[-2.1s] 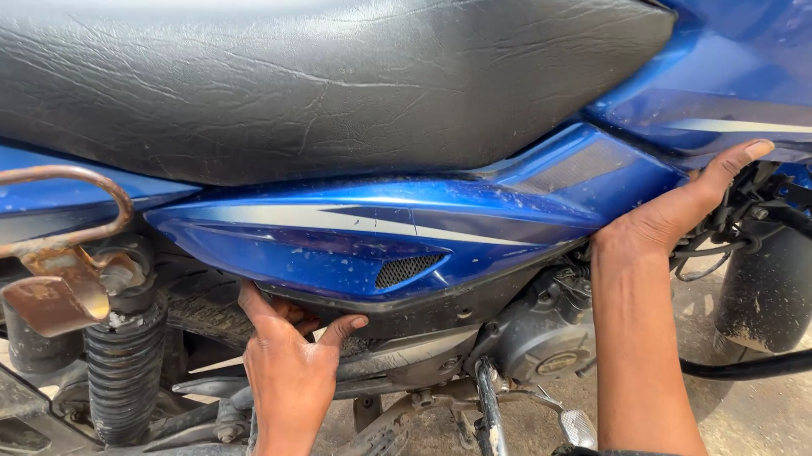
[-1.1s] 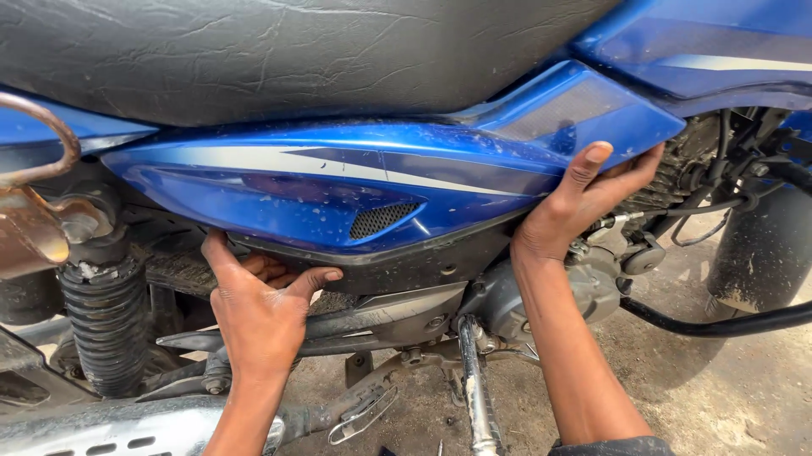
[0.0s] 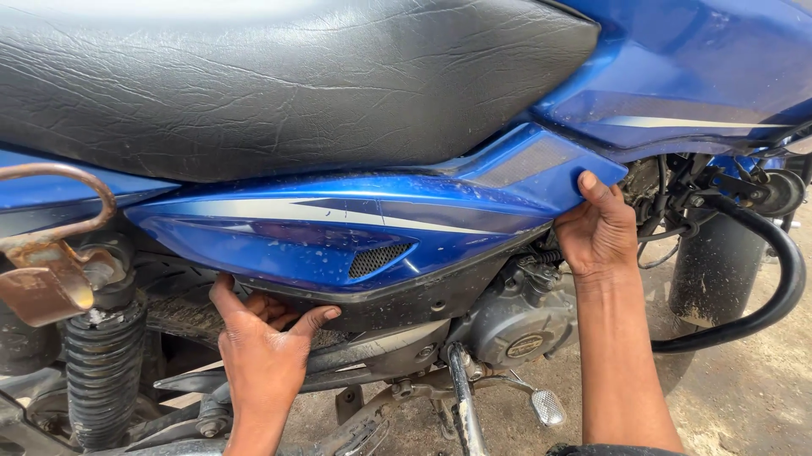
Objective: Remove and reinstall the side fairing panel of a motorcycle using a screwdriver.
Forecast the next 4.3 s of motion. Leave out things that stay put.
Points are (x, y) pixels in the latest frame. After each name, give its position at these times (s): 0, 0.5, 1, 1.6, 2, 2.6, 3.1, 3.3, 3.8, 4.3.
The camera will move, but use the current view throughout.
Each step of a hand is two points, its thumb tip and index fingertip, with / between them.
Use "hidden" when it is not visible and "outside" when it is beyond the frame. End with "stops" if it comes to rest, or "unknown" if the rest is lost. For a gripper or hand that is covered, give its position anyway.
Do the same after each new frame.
blue side fairing panel: (383, 231) (390, 230) (389, 232) (387, 231) (386, 231) (388, 232) (390, 215) (407, 220) (392, 234) (401, 244)
left hand: (333, 305)/(234, 271) (338, 304)/(250, 274) (335, 309)/(264, 286) (334, 303)/(263, 284) (325, 303)/(264, 284) (330, 305)/(267, 280) (371, 297)/(277, 267) (476, 285)/(477, 201) (513, 227)/(523, 184) (578, 197)/(589, 177)
right hand: (587, 175)/(587, 156) (581, 190)/(579, 158) (589, 190)/(578, 156) (616, 150)/(592, 139) (592, 180)/(590, 158) (583, 186)/(576, 161) (581, 169)/(577, 156) (584, 176)/(574, 167) (586, 183)/(574, 169) (600, 185)/(566, 179)

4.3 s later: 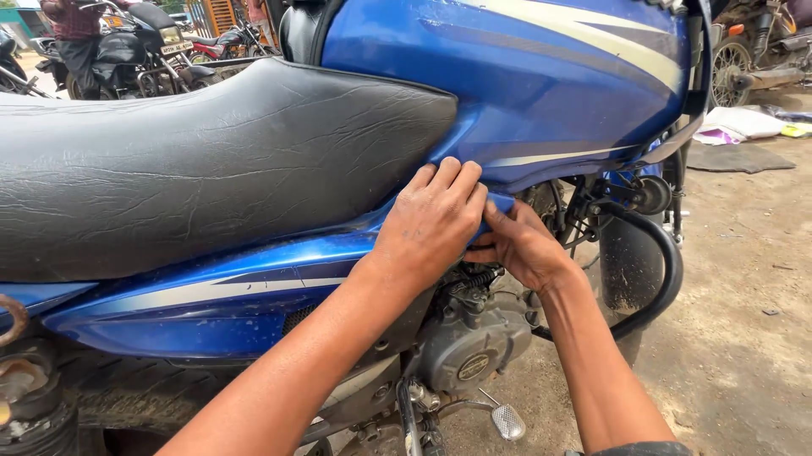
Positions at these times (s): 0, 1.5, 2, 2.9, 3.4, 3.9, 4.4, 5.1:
blue side fairing panel: (317, 286) (303, 333) (320, 300) (316, 281) (318, 273) (311, 281) (300, 286) (311, 248)
left hand: (467, 214)/(473, 195) (483, 237)/(487, 215) (447, 312)/(456, 271) (73, 353)/(96, 351) (93, 338)/(113, 350) (340, 327)/(316, 298) (454, 262)/(467, 215) (377, 316)/(389, 288)
right hand: (489, 199)/(466, 198) (499, 216)/(483, 210) (504, 201)/(491, 188) (486, 188)/(473, 180) (492, 178)/(481, 174) (490, 184)/(483, 181) (489, 192)/(483, 190) (440, 272)/(443, 263)

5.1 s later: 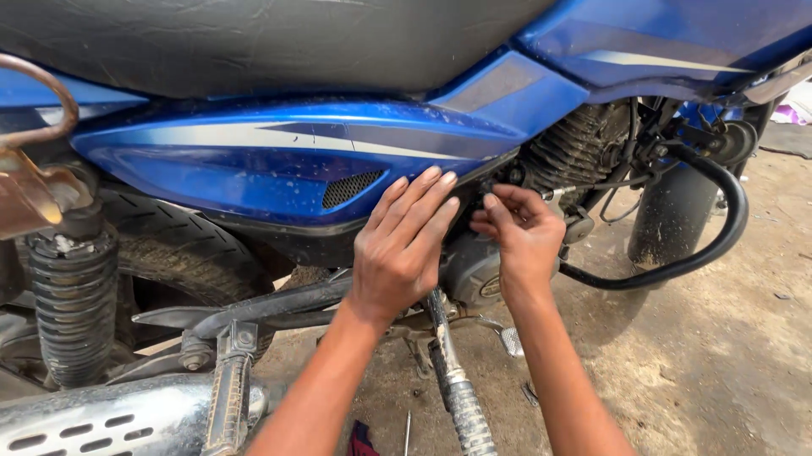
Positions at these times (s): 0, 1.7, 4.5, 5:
blue side fairing panel: (355, 157) (318, 193) stops
long screwdriver: (407, 434) (488, 345) (408, 352) (403, 354)
left hand: (435, 223)/(454, 197) (374, 359)/(372, 351) (372, 276)/(371, 272) (370, 272)/(371, 276)
right hand: (495, 197)/(497, 189) (470, 379)/(464, 375) (448, 413)/(435, 425) (438, 414)/(426, 425)

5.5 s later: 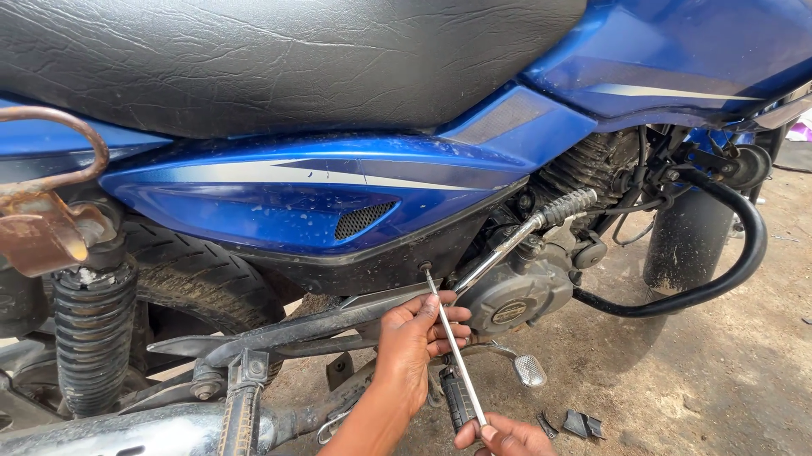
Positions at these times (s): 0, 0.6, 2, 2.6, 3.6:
left hand: (430, 294)/(448, 296) (455, 320)/(459, 312) (460, 317)/(459, 317) (445, 298)/(458, 299) (442, 296)/(460, 287)
right hand: (488, 424)/(467, 438) (478, 374)/(468, 405) (476, 391)/(455, 403) (471, 389)/(457, 397) (471, 378)/(447, 373)

